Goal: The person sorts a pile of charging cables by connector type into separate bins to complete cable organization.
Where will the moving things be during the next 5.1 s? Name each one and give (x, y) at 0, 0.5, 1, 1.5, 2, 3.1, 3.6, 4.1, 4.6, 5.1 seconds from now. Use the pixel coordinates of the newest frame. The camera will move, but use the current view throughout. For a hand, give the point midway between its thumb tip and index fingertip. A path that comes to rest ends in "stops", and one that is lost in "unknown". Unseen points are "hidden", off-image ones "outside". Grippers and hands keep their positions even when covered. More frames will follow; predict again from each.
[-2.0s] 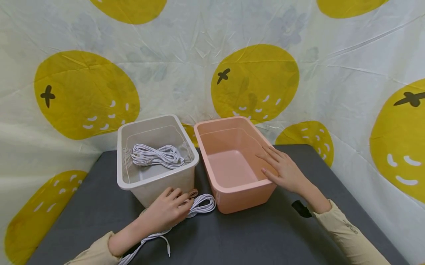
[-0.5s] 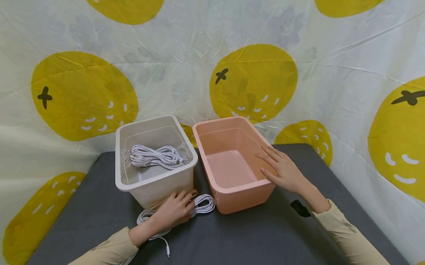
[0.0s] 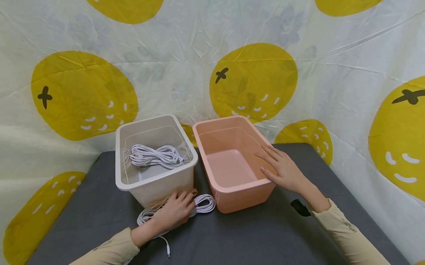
coiled white charging cable: (177, 210) (176, 212) (177, 213) (176, 212) (173, 208) (153, 192) (145, 164) (141, 139) (141, 127) (155, 153)
left hand: (195, 211) (195, 211) (194, 213) (193, 211) (187, 207) (166, 189) (158, 165) (155, 138) (153, 126) (150, 118)

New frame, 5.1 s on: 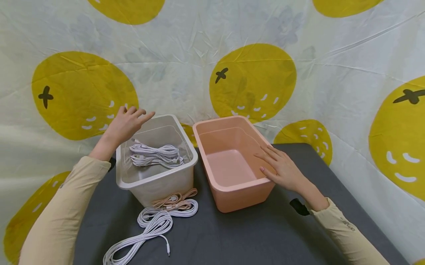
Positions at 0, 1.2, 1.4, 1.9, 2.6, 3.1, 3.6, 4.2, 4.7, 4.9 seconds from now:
left hand: (150, 118) (156, 149) (160, 154) (163, 171) (167, 198) (164, 217) (158, 223) (154, 228) (154, 233) (155, 234)

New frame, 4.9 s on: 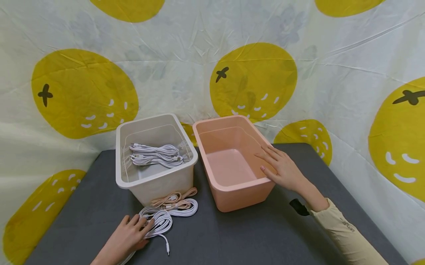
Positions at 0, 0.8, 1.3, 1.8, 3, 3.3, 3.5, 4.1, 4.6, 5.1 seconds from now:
large coiled white charging cable: (141, 237) (141, 236) (143, 232) (145, 227) (138, 213) (135, 205) (133, 199) (128, 163) (129, 141) (130, 126)
left hand: (154, 233) (156, 230) (161, 229) (163, 225) (155, 212) (152, 206) (150, 200) (149, 162) (149, 140) (148, 125)

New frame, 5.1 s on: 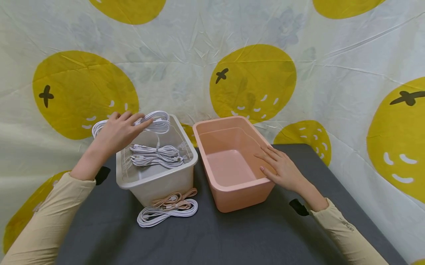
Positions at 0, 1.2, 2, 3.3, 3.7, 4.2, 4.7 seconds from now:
large coiled white charging cable: (131, 127) (157, 152) stops
left hand: (149, 125) (153, 124) (155, 142) (171, 192) (175, 204) (178, 212) (172, 212)

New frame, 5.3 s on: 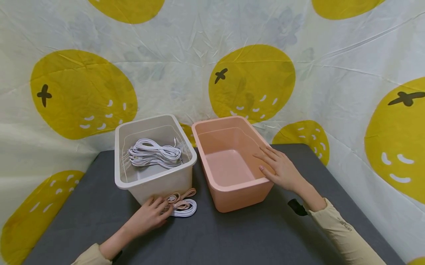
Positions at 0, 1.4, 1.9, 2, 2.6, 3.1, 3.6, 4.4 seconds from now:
left hand: (174, 214) (192, 212) (191, 214) (189, 212) (192, 210) (186, 212) (183, 210) (181, 211)

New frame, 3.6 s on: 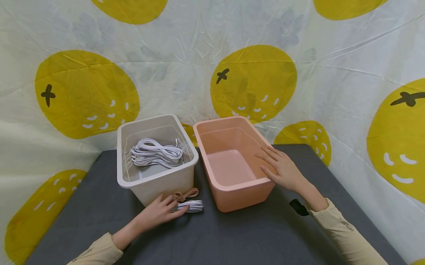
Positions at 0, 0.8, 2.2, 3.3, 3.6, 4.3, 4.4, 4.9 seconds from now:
small coiled white charging cable: (173, 210) (169, 208) (154, 197) (148, 155) (145, 141) (144, 124) (144, 123) (156, 153)
left hand: (184, 209) (183, 210) (164, 194) (151, 153) (148, 139) (148, 123) stops

